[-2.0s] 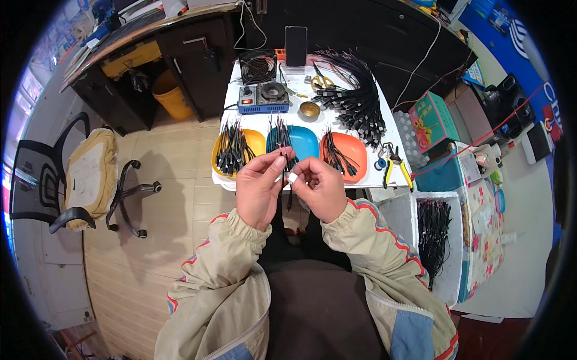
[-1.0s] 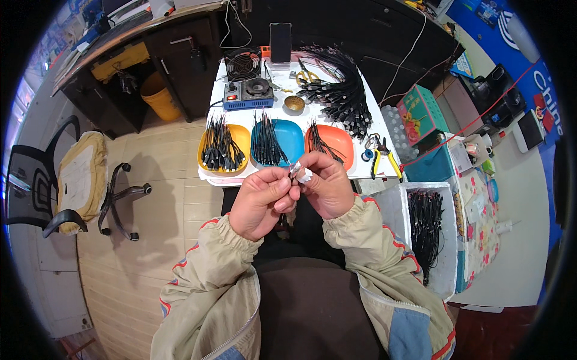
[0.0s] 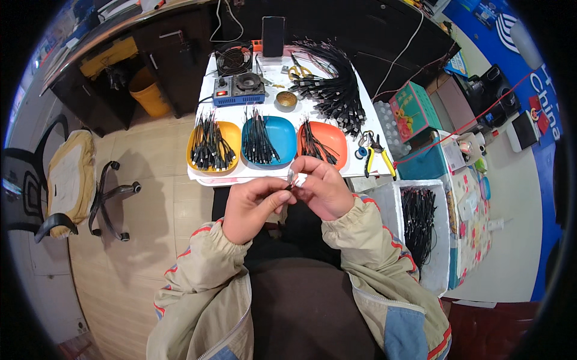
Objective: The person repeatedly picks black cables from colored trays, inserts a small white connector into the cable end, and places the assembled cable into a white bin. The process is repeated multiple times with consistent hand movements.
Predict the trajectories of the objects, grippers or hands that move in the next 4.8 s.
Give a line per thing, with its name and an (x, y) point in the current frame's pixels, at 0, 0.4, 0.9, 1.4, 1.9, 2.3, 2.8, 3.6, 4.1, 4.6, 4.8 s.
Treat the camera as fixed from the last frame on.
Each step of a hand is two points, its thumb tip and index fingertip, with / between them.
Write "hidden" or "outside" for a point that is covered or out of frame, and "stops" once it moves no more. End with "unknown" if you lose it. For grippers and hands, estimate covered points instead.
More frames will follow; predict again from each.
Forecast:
black cable bundle: (288, 190) (284, 185) (281, 175) (294, 186) (300, 180) (304, 186) (295, 179) (295, 179) (292, 173) (278, 182) (289, 190)
left hand: (287, 194)/(291, 188) (285, 185)/(289, 182) (279, 174)/(285, 173) (296, 163)/(302, 160) (300, 175)/(307, 169) (302, 184)/(310, 187) (295, 177)/(300, 181) (294, 180)/(299, 184) (297, 141)/(306, 146) (275, 184)/(286, 182) (284, 193)/(295, 193)
right hand: (298, 180)/(295, 177) (303, 158)/(298, 153) (322, 144)/(327, 145) (299, 185)/(305, 185) (313, 171)/(314, 164) (315, 175)/(307, 167) (353, 103)/(360, 106) (357, 97)/(362, 103) (291, 215)/(296, 210) (298, 170)/(291, 168) (299, 179)/(293, 176)

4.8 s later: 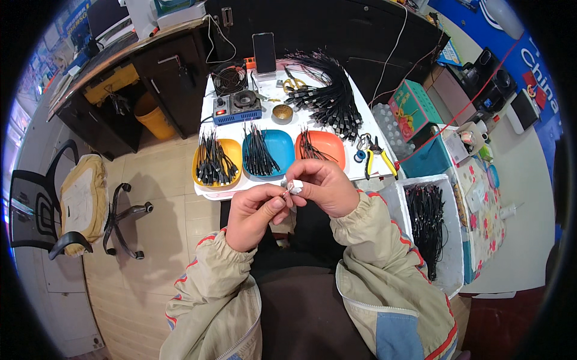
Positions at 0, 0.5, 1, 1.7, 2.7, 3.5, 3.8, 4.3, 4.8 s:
black cable bundle: (284, 196) (288, 186) (288, 188) (294, 197) (294, 197) (292, 202) (296, 212) (299, 205) (296, 209)
left hand: (279, 199)/(290, 198) (283, 187)/(293, 183) (285, 188)/(294, 187) (289, 198)/(298, 197) (290, 199)/(299, 198) (291, 202)/(297, 207) (292, 213)/(297, 220) (293, 216)/(295, 205) (292, 214)/(293, 207)
right hand: (292, 185)/(287, 183) (297, 177)/(295, 171) (297, 183)/(297, 178) (305, 185)/(297, 180) (296, 189)/(292, 176) (320, 168)/(314, 171) (318, 215)/(311, 195) (308, 204)/(308, 204) (311, 209)/(310, 200)

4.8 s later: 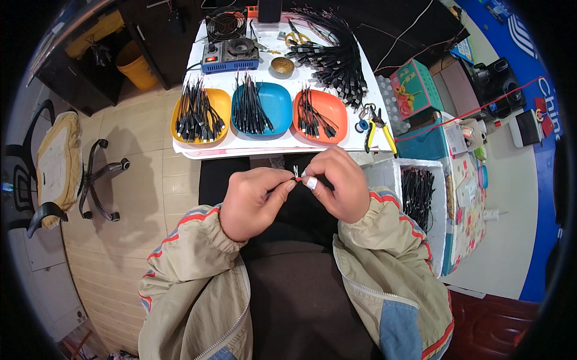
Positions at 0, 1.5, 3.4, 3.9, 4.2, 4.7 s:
black cable bundle: (294, 179) (292, 196) (297, 196) (298, 170) (279, 101) (276, 72)
left hand: (288, 185)/(291, 177) (284, 198)/(289, 193) (287, 195)/(298, 199) (294, 173)/(299, 169) (285, 99)/(288, 96) (276, 71)/(278, 69)
right hand: (310, 180)/(311, 171) (311, 197)/(309, 189) (306, 196)/(307, 188) (305, 176)/(306, 164) (306, 154)/(301, 149) (268, 184)/(264, 185)

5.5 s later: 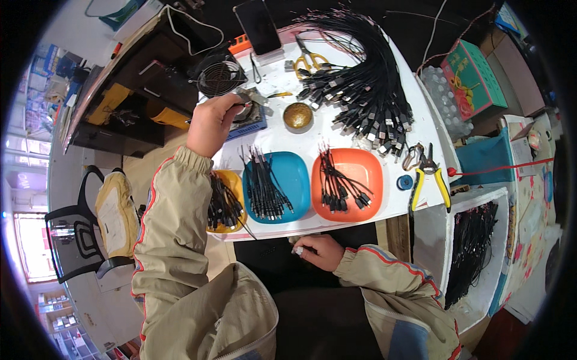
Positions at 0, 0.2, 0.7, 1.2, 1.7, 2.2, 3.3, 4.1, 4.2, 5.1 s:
black cable bundle: (242, 107) (230, 110) (235, 106) (230, 130) (423, 318) hidden hidden hidden hidden hidden
black cable bundle: hidden hidden hidden hidden hidden hidden (215, 188) (230, 236) (228, 238) (263, 276)
left hand: (239, 108)/(240, 102) (227, 111)/(228, 104) (228, 108)/(232, 106) (227, 137)/(227, 134) (303, 291)/(312, 251) (276, 251)/(281, 241) (207, 177)/(206, 180) (225, 234)/(234, 233) (224, 236)/(233, 235) (252, 281)/(252, 274)
right hand: (299, 254)/(296, 250) (298, 254)/(295, 250) (295, 255)/(294, 252) (299, 251)/(296, 245) (420, 336)/(425, 301) (504, 255)/(502, 259) (448, 214)/(456, 214) (283, 174)/(290, 172) (280, 186)/(287, 184) (282, 279)/(288, 271)

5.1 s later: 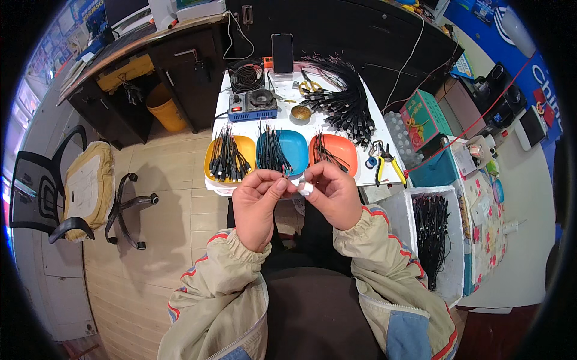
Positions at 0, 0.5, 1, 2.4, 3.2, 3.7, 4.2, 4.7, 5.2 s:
black cable bundle: (288, 183) (290, 193) (292, 199) (295, 192) (294, 185) (293, 189) (286, 184) (296, 188) (304, 181)
left hand: (282, 181)/(281, 178) (289, 188)/(292, 184) (290, 195)/(291, 197) (293, 196)/(297, 189) (291, 186)/(296, 183) (292, 189)/(298, 186) (288, 174)/(294, 172) (297, 171)/(303, 164) (302, 178)/(306, 173)
right hand: (302, 188)/(306, 182) (302, 181)/(301, 175) (301, 190)/(300, 187) (302, 183)/(299, 183) (325, 150)/(328, 151) (323, 147)/(328, 150) (316, 155)/(321, 154) (303, 188)/(310, 186) (313, 176)/(315, 169)

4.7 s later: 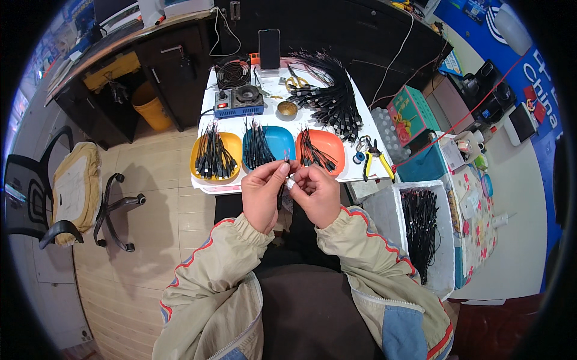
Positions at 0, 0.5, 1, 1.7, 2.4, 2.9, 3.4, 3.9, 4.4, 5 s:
black cable bundle: (283, 184) (291, 178) (295, 186) (292, 187) (270, 171) (265, 181) (282, 175) (287, 182) (291, 189) (294, 196)
left hand: (285, 167)/(290, 160) (289, 174)/(293, 169) (291, 184)/(299, 185) (291, 185)/(296, 190) (273, 143)/(282, 146) (260, 173)/(269, 172) (279, 176)/(285, 170) (282, 182)/(293, 182) (287, 191)/(296, 192) (289, 198)/(298, 200)
right hand: (291, 185)/(298, 182) (301, 172)/(302, 165) (303, 176)/(295, 172) (348, 103)/(354, 108) (276, 222)/(277, 215) (294, 169)/(289, 166) (292, 169)/(292, 165) (302, 175)/(296, 175) (303, 179)/(293, 178) (298, 186)/(286, 181)

